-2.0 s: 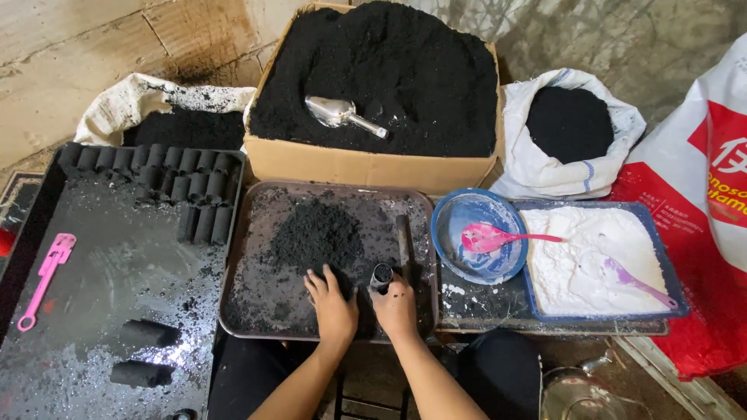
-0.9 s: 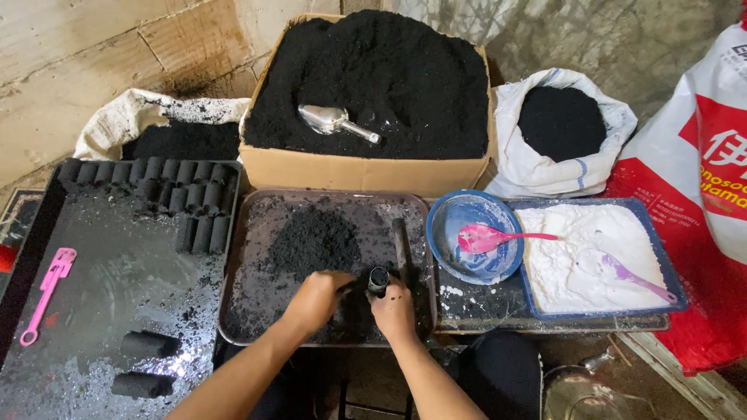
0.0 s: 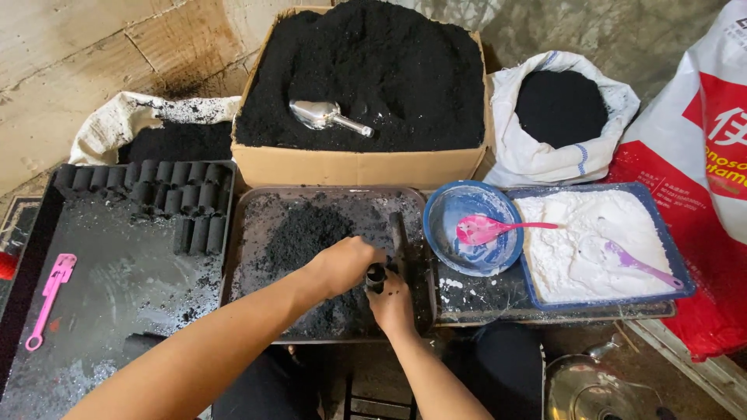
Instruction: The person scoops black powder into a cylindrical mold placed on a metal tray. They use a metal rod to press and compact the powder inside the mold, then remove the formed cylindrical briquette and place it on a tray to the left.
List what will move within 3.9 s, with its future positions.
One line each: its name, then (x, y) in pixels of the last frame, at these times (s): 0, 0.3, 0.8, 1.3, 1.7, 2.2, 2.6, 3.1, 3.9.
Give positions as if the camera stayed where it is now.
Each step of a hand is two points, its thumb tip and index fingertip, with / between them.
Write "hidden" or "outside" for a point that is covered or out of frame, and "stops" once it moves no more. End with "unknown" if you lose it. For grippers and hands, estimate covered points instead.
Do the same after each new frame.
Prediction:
left hand: (364, 264)/(376, 264) (368, 263)/(385, 260) (371, 267)/(385, 266) (357, 265)/(373, 256) (350, 293)/(355, 260) (362, 296)/(366, 272) (362, 295)/(363, 266) stops
right hand: (370, 286)/(379, 273) (369, 284)/(380, 272) (370, 285)/(379, 273) (365, 286)/(376, 271) (361, 285)/(373, 274) (375, 284)/(373, 274) (380, 283)/(381, 267) (354, 266)/(370, 262) (361, 280)/(373, 264)

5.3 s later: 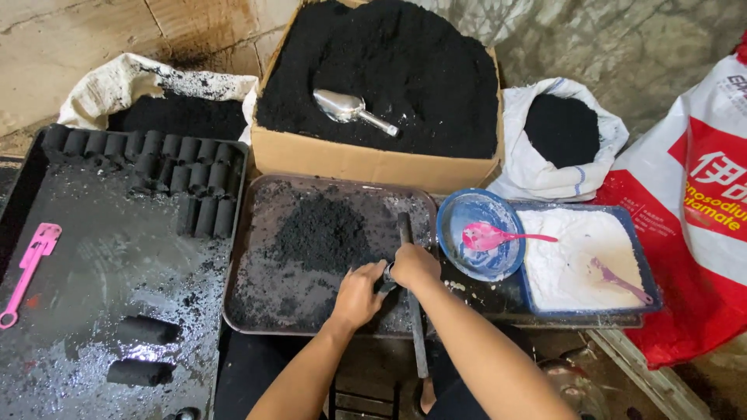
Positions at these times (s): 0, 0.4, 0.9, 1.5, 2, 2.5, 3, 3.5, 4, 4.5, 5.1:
left hand: (382, 293)/(383, 262) (383, 292)/(385, 264) (383, 293)/(384, 264) (382, 292)/(384, 260) (383, 291)/(384, 260) (350, 272)/(337, 233) (326, 262)/(329, 242) (320, 263)/(325, 249) (350, 320)/(372, 282) (363, 291)/(370, 273) (360, 267)/(352, 232)
right hand: (402, 268)/(407, 263) (401, 273)/(404, 267) (402, 267)/(410, 264) (401, 268)/(405, 264) (388, 286)/(399, 259) (383, 285)/(392, 271) stops

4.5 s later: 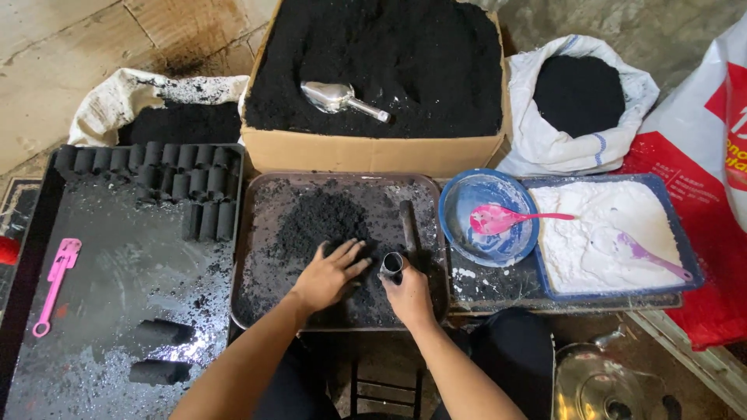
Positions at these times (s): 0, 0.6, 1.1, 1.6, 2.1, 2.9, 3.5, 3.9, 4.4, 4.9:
left hand: (359, 285)/(365, 266) (355, 260)/(343, 225) (326, 283)/(333, 261) (317, 268)/(327, 259) (342, 247)/(358, 237) (380, 253)/(395, 252) (388, 256)/(382, 266) (393, 257)/(385, 268) (394, 257)/(385, 269) (385, 256)/(416, 254)
right hand: (382, 274)/(390, 260) (380, 274)/(389, 260) (380, 275)/(389, 261) (381, 275)/(388, 261) (381, 276)/(390, 258) (387, 278)/(396, 256) (389, 279)/(398, 258) (388, 280)/(397, 261) (389, 280)/(397, 268) (389, 277)/(396, 275)

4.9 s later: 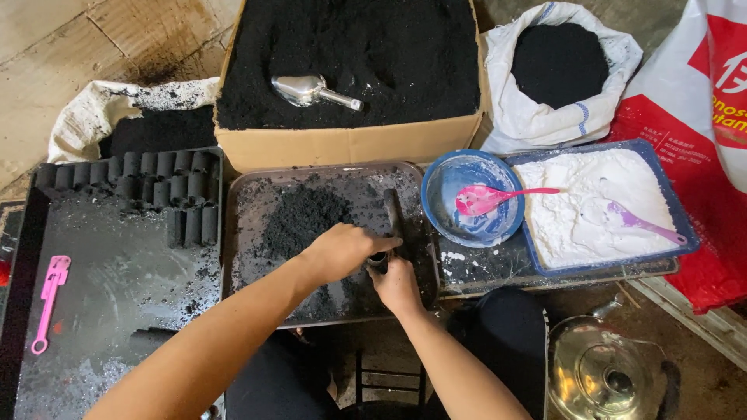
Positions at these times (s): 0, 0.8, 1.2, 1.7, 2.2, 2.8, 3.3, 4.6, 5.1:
left hand: (361, 247)/(393, 242) (347, 281)/(363, 259) (308, 275)/(330, 260) (320, 266)/(327, 263) (343, 248)/(362, 246) (364, 243)/(380, 245) (367, 246)/(388, 245) (359, 255)/(398, 230) (345, 242)/(372, 221)
right hand: (374, 268)/(381, 265) (367, 265)/(376, 247) stops

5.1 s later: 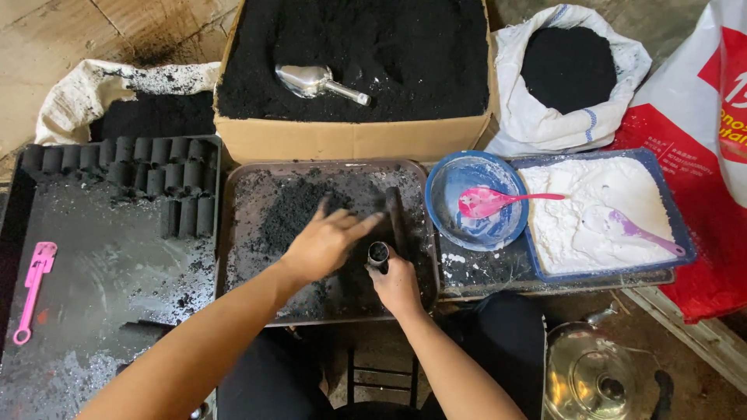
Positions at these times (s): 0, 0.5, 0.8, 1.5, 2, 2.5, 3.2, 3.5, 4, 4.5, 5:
left hand: (349, 241)/(378, 221) (322, 260)/(324, 227) (322, 260)/(317, 238) (315, 258)/(326, 247) (347, 249)/(371, 243) (368, 248)/(373, 254) (374, 243)/(365, 257) (375, 241)/(363, 259) (362, 254)/(382, 244) (367, 254)/(378, 241) (329, 273)/(309, 235)

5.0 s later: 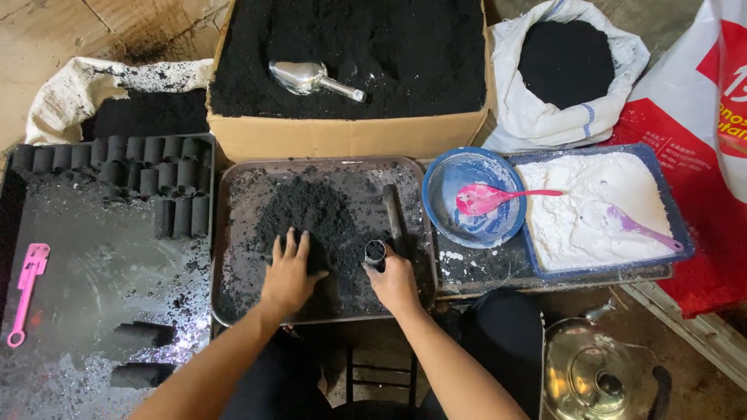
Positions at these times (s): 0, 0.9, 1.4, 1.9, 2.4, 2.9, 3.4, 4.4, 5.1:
left hand: (326, 273)/(306, 235) (346, 246)/(361, 243) (363, 243)/(377, 250) (363, 247)/(391, 245) (368, 257)/(403, 232) (374, 274)/(378, 237) (370, 275)/(368, 241) stops
right hand: (365, 265)/(374, 246) (366, 264)/(376, 243) (368, 265)/(378, 245) (371, 266)/(378, 248) (371, 265)/(379, 244) (372, 271)/(375, 248) (381, 268)/(381, 245) (376, 254)/(382, 241) (375, 253)/(380, 233)

